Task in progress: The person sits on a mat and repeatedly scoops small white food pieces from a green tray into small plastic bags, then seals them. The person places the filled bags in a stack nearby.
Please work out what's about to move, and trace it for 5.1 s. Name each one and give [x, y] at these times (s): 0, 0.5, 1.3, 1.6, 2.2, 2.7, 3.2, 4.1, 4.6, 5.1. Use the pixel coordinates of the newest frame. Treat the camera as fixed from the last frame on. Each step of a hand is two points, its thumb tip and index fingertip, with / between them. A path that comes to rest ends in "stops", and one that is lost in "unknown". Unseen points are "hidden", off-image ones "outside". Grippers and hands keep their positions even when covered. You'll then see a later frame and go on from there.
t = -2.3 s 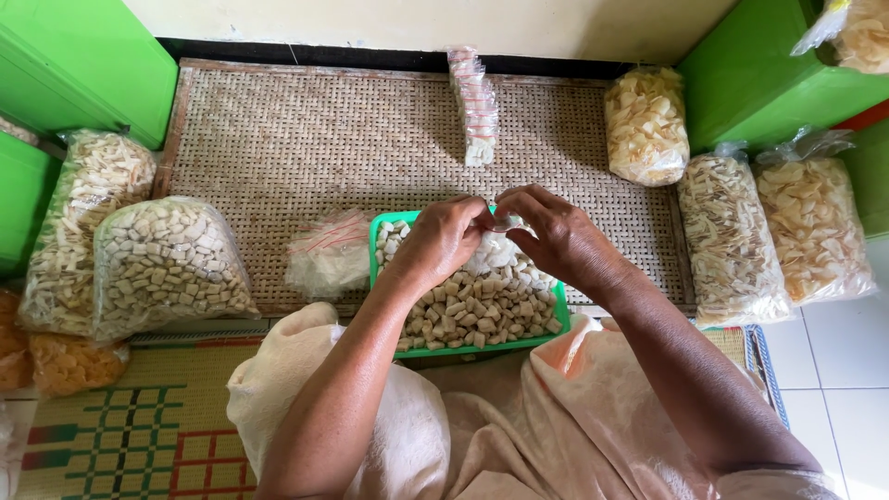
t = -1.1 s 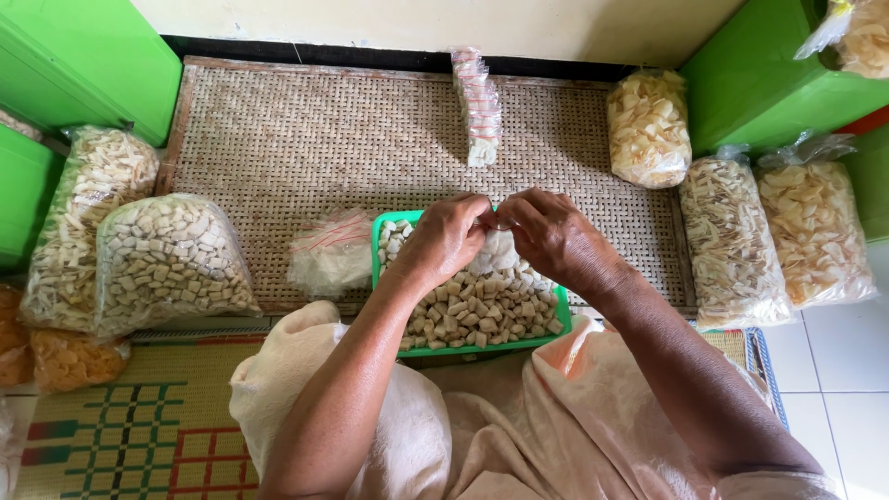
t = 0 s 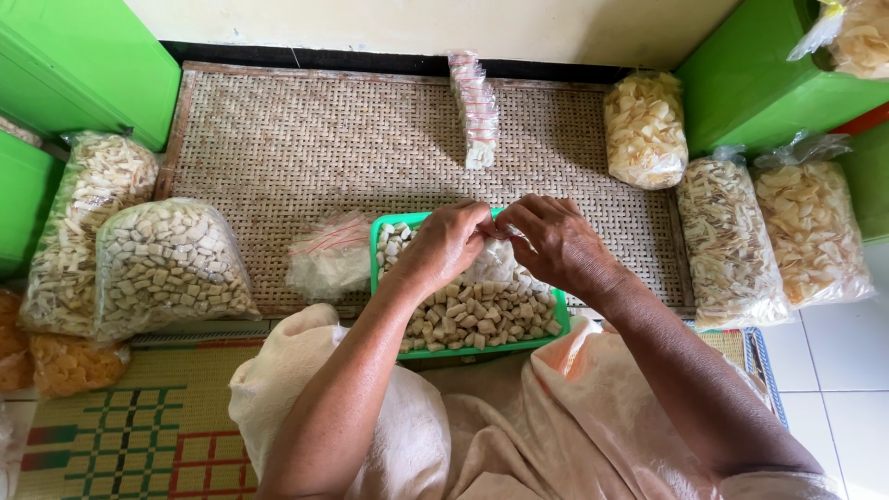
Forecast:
small clear zip bag: [493, 258] [499, 254] [501, 256] [499, 256] [496, 257] [495, 259] [493, 266] [493, 265] [520, 193] [493, 197]
left hand: [483, 236]/[493, 236] [482, 234]/[491, 234] [486, 239]/[495, 239] [483, 237]/[492, 239] [484, 234]/[492, 233] [488, 239]/[492, 239] [484, 242]/[494, 246] [481, 251]/[485, 246] [440, 327]/[449, 310] [468, 372]/[475, 349]
right hand: [515, 240]/[505, 229] [524, 226]/[510, 222] [525, 224]/[512, 226] [529, 225]/[516, 232] [511, 243]/[509, 235] [512, 257]/[508, 244] [516, 261]/[518, 244] [506, 259]/[501, 248] [538, 188]/[540, 185] [504, 190]/[505, 190]

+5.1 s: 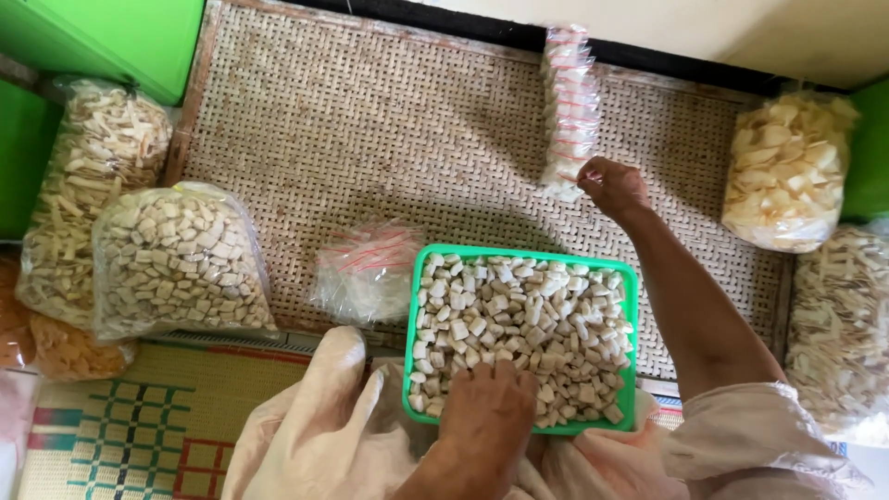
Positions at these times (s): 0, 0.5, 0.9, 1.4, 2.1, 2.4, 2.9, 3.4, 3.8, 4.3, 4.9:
small clear zip bag: hidden hidden hidden hidden hidden hidden [372, 242] [425, 261] [556, 303] [590, 358] [577, 331]
left hand: [512, 418]/[522, 388] [521, 412]/[521, 395] [501, 432]/[515, 402] [402, 301]/[425, 289] [388, 263]/[361, 256] [383, 261]/[360, 248] [383, 260]/[377, 263] [437, 266]/[425, 263] [555, 329]/[528, 300] [610, 371]/[573, 329] [564, 318]/[593, 298]
right hand: [579, 180]/[580, 179] [575, 177]/[575, 173] [590, 194]/[585, 184] [741, 378]/[726, 349] [742, 368]/[733, 348] [735, 363]/[726, 342] [739, 370]/[724, 351] [734, 385]/[720, 356] [668, 405]/[669, 384] [625, 377]/[617, 363] [597, 328]/[601, 320]

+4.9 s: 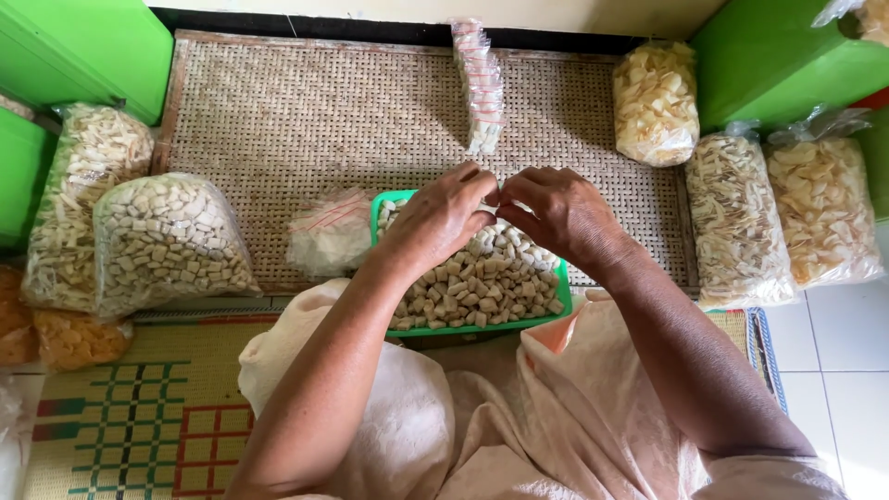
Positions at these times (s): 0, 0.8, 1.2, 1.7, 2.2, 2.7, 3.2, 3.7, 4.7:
small clear zip bag: [488, 222] [462, 214] [459, 219] [468, 221] [466, 224] [477, 228] [478, 233] [482, 222] [481, 215]
small white food piece: hidden hidden hidden hidden [501, 256] [508, 201] [478, 209] hidden hidden
left hand: [480, 219]/[496, 195] [425, 211]/[439, 213] [420, 219]/[439, 220] [439, 222]/[442, 221] [440, 222]/[442, 225] [455, 228]/[454, 243] [464, 239]/[462, 239] [459, 224]/[454, 226] [458, 218]/[450, 221]
right hand: [497, 210]/[501, 205] [512, 177]/[486, 158] [480, 263]/[461, 252] [504, 268]/[492, 255] [507, 264]/[502, 248] [521, 205]/[509, 188] [491, 225]/[488, 220] [511, 235]/[508, 211] [489, 234]/[493, 227]

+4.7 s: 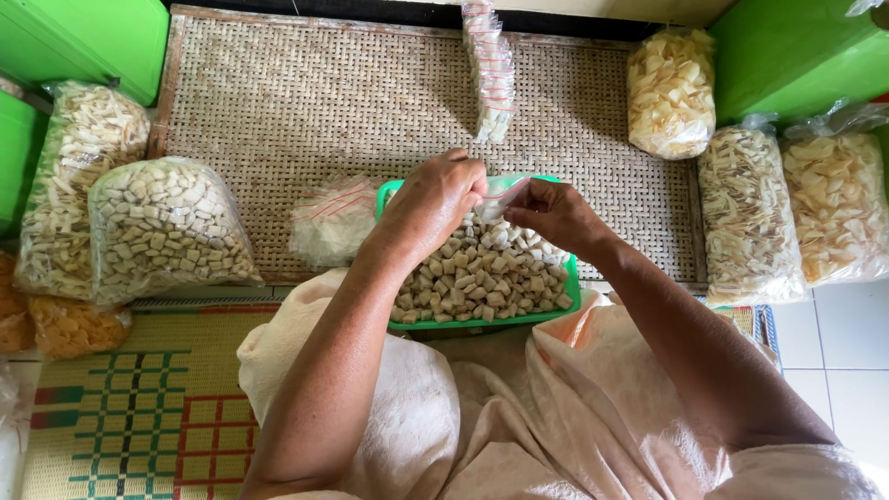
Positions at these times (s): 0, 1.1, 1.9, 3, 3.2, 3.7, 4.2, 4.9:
small clear zip bag: [500, 199] [486, 187] [491, 200] [494, 205] [494, 202] [489, 210] [484, 201] [483, 204]
small white food piece: hidden [513, 224] [526, 164] hidden hidden hidden hidden hidden
left hand: [477, 201]/[469, 204] [458, 194]/[461, 195] [465, 204]/[465, 204] [468, 211]/[466, 214] [470, 207]/[464, 208] [469, 205]/[464, 207] [457, 201]/[457, 206] [455, 203]/[456, 210]
right hand: [506, 219]/[510, 212] [518, 230]/[509, 217] [534, 172]/[538, 153] [534, 205]/[517, 180] [510, 224]/[507, 211] [497, 230]/[502, 219] [537, 231]/[533, 229] [513, 228]/[513, 222]

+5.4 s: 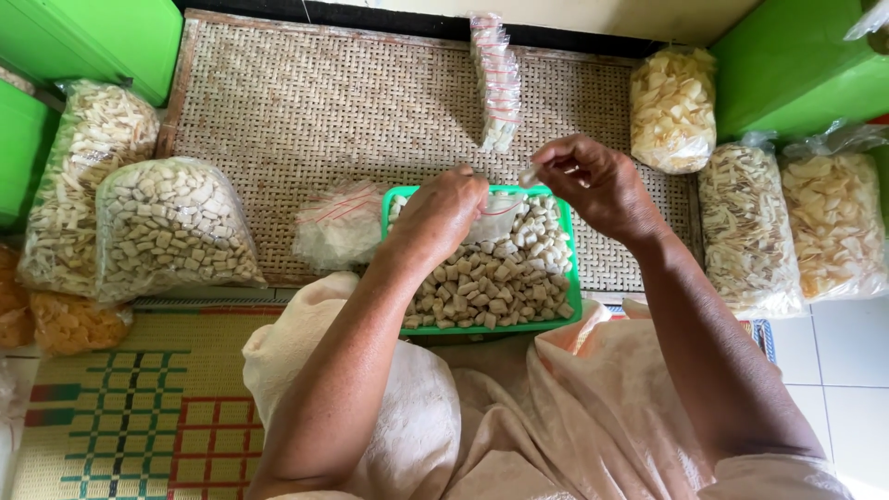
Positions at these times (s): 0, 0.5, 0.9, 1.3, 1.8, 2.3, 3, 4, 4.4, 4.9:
small white food piece: [528, 178] [495, 204] hidden hidden hidden hidden hidden hidden hidden hidden
right hand: [531, 180]/[532, 161] [502, 207]/[506, 204] [523, 195]/[511, 185] [511, 226]/[519, 206] [501, 226]/[497, 207] [524, 211]/[515, 197] [495, 255]/[491, 246] [499, 191]/[493, 190] [513, 189]/[479, 200] [510, 217]/[475, 210]

